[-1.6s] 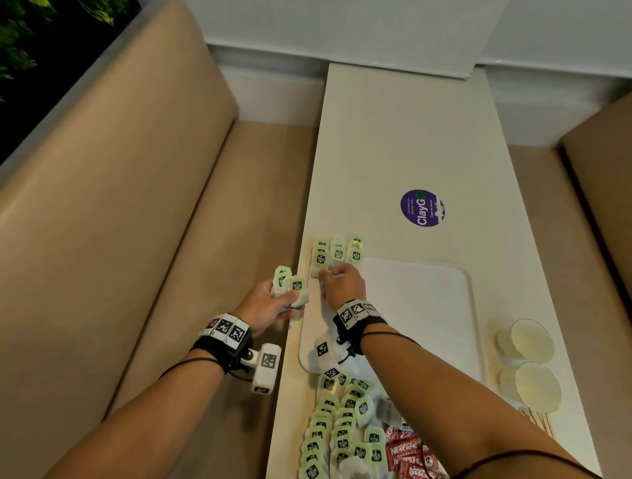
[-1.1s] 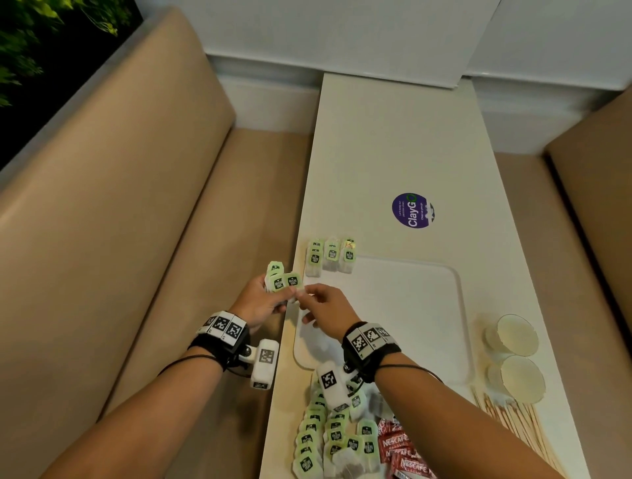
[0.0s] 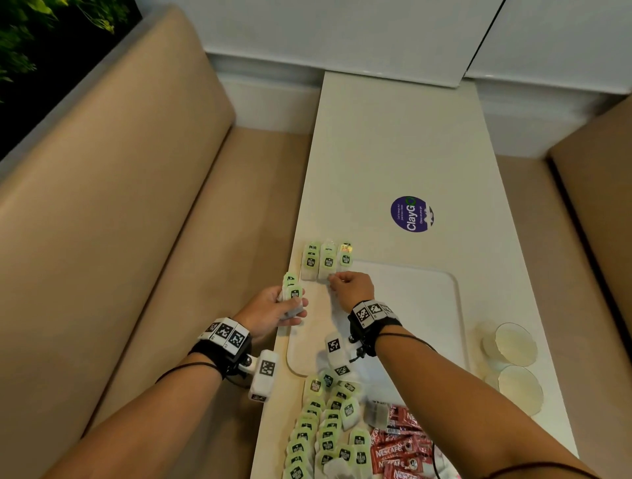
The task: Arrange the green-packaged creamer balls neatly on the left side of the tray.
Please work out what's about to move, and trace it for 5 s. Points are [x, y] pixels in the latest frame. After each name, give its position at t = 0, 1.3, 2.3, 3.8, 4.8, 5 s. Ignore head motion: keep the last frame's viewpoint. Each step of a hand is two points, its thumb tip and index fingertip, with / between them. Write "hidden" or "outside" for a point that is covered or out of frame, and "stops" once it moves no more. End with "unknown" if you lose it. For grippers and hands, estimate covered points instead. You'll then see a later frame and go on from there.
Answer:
green creamer cup: hidden [316, 303] [348, 273] [343, 267] stops
green creamer cup: hidden hidden hidden [309, 291] [309, 268] [309, 269]
handful of green creamer cups: [292, 290] [300, 302] [300, 290] [283, 289] [279, 305] [279, 304]
left hand: [299, 299]/[303, 295] [316, 315]/[314, 311] [307, 303]/[309, 301] [299, 300]/[301, 293] [282, 302]/[289, 300] [282, 300]/[287, 298]
right hand: [330, 275]/[328, 281] [321, 298]/[323, 313] [353, 285]/[349, 294] [311, 303]/[309, 308] [311, 280]/[317, 287] [306, 277]/[311, 290]

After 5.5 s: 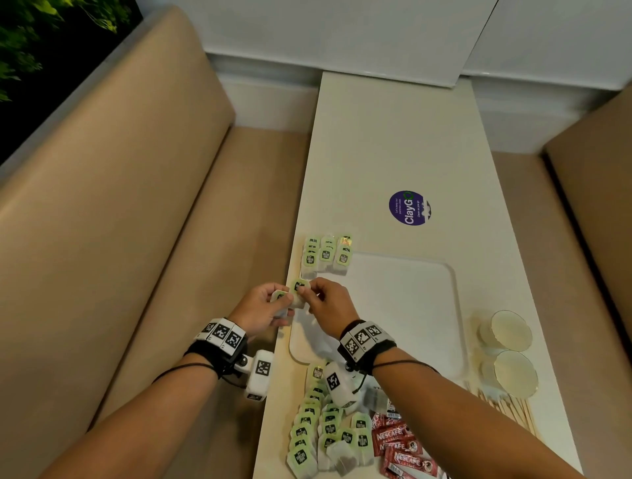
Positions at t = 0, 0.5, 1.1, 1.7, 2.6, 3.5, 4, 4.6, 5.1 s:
green creamer cup: [300, 286] [314, 279] [325, 265] stops
handful of green creamer cups: [280, 296] [287, 294] [285, 300] [295, 301] [330, 284] [343, 264] stops
left hand: [294, 296]/[293, 294] [292, 294]/[297, 293] [286, 297]/[295, 300] [292, 306]/[300, 302] [308, 307]/[312, 299] [310, 363]/[311, 356] [324, 384]/[318, 359] [323, 394]/[307, 396] [325, 386]/[307, 386]
right hand: [301, 287]/[304, 299] [314, 289]/[315, 302] [330, 275]/[333, 284] [324, 276]/[333, 284] [333, 292]/[333, 305] [348, 304]/[353, 313] [369, 374]/[383, 383] [362, 390]/[349, 375] [357, 400]/[357, 391]

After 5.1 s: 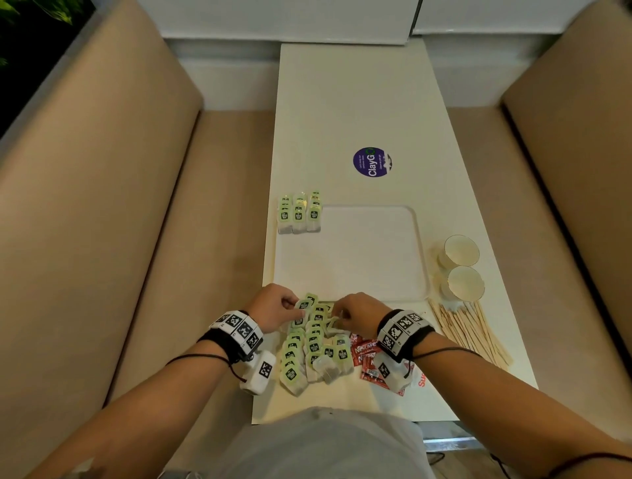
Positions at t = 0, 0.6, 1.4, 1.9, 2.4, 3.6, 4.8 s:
handful of green creamer cups: [305, 304] [308, 280] [300, 270] [288, 268] [275, 267] [261, 252] [266, 248]
green creamer cup: hidden hidden hidden [305, 277] [299, 275] [288, 234] [283, 223]
left hand: [306, 313]/[291, 316] [308, 276]/[312, 277] [307, 273]/[306, 270] [302, 275]/[304, 269] [289, 270]/[290, 268] [273, 260]/[272, 252] [275, 260]/[273, 250]
right hand: [333, 320]/[334, 316] [318, 289]/[320, 290] [309, 273]/[314, 278] [309, 288]/[310, 297] [309, 281]/[310, 287] [296, 242]/[296, 245] [291, 229]/[292, 230]

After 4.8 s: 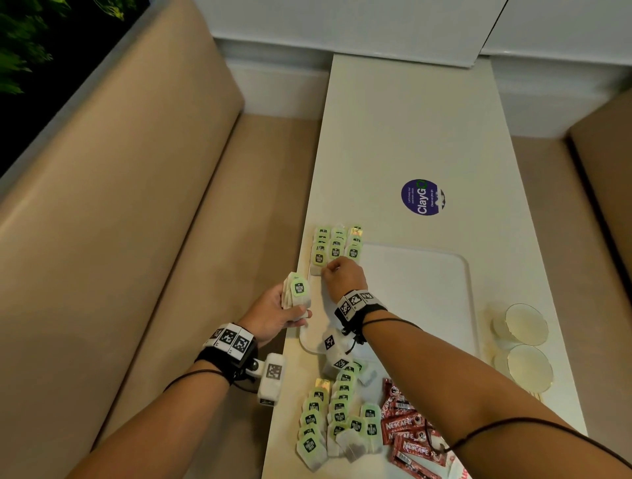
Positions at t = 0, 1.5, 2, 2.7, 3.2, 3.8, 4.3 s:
handful of green creamer cups: [297, 290] [300, 290] [300, 285] [302, 280] [304, 280] [303, 273] [308, 263]
green creamer cup: hidden hidden hidden [316, 281] [352, 262] stops
left hand: [307, 307]/[306, 293] [301, 304]/[308, 293] [300, 299]/[305, 283] [313, 288]/[314, 276] [309, 294]/[312, 278] [307, 287]/[311, 283] [308, 276]/[313, 269]
right hand: [327, 267]/[327, 269] [345, 274]/[347, 284] [343, 268]/[343, 270] [320, 292]/[321, 300] [356, 271]/[354, 277] [355, 271]/[360, 278] [356, 272]/[364, 273]

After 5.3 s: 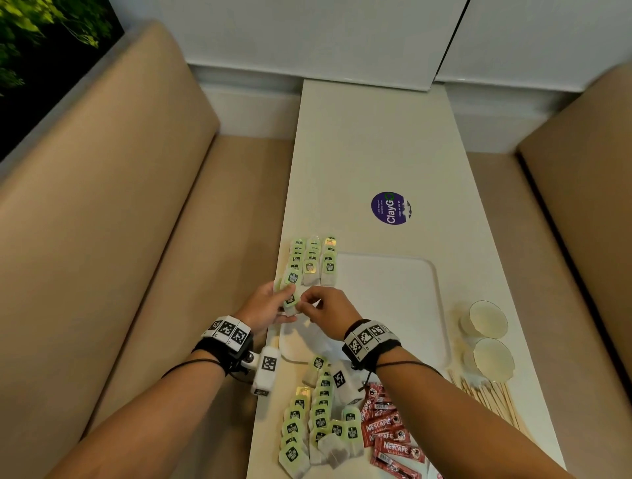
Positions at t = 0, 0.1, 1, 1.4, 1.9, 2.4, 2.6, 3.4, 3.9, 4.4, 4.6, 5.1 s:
handful of green creamer cups: [290, 283] [287, 282] [273, 297] [266, 303] [277, 303] [278, 297] [283, 298] [296, 294] [329, 294] [329, 275] stops
green creamer cup: [290, 300] [289, 303] [295, 293] [294, 277] stops
green creamer cup: hidden hidden hidden hidden hidden [296, 285] [309, 284] [310, 273] stops
left hand: [293, 285]/[299, 284] [290, 287]/[297, 284] [286, 312]/[287, 298] [279, 322]/[279, 304] [283, 324]/[287, 289] [293, 295]/[295, 296] [297, 303]/[296, 296] [301, 304]/[304, 285] [305, 289]/[302, 266] [308, 288]/[308, 269] [303, 283]/[310, 266] [301, 282]/[287, 269]
right hand: [299, 302]/[302, 308] [299, 304]/[301, 310] [303, 302]/[304, 308] [302, 288]/[301, 300] [293, 278]/[295, 301] [297, 287]/[299, 299] [310, 291]/[314, 301] [306, 285]/[307, 291] [333, 289]/[336, 293] [338, 275]/[338, 277] [336, 279]/[340, 273] [323, 283]/[331, 280]

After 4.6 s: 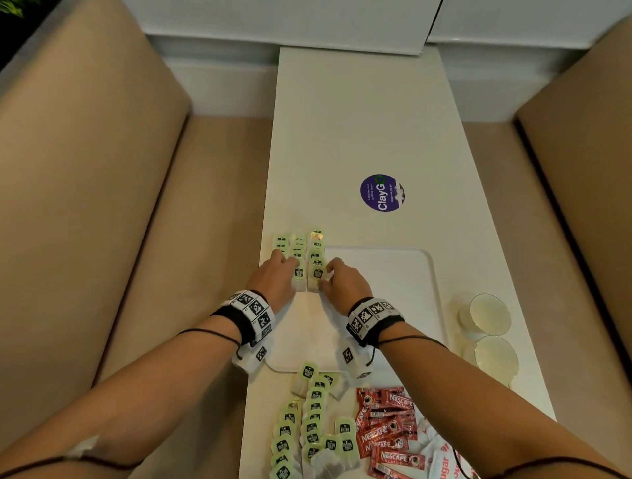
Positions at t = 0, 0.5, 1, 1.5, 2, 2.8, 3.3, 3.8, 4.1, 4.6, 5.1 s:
handful of green creamer cups: [316, 390] [316, 390] [316, 390] [316, 390] [312, 385] [317, 396] [307, 392] [289, 376] [280, 366] [269, 347] [255, 324]
green creamer cup: hidden hidden hidden hidden hidden hidden hidden [308, 376] [312, 371] [296, 362] [285, 327]
left hand: [288, 285]/[294, 265] [286, 284]/[269, 269] [286, 292]/[280, 263] [290, 330]/[288, 307] [300, 384]/[310, 363] [306, 387]/[301, 388] [319, 378]/[319, 374] [312, 401]/[312, 390] [301, 387]/[300, 372] [292, 362]/[286, 356] [274, 332]/[270, 329]
right hand: [324, 278]/[328, 271] [309, 284]/[318, 279] [303, 280]/[313, 252] [320, 330]/[321, 312] [316, 405]/[323, 391] [332, 411]/[333, 409] [318, 392]/[329, 407] [314, 375]/[313, 395] [325, 362]/[324, 374] [304, 354]/[304, 362] [287, 344]/[291, 352]

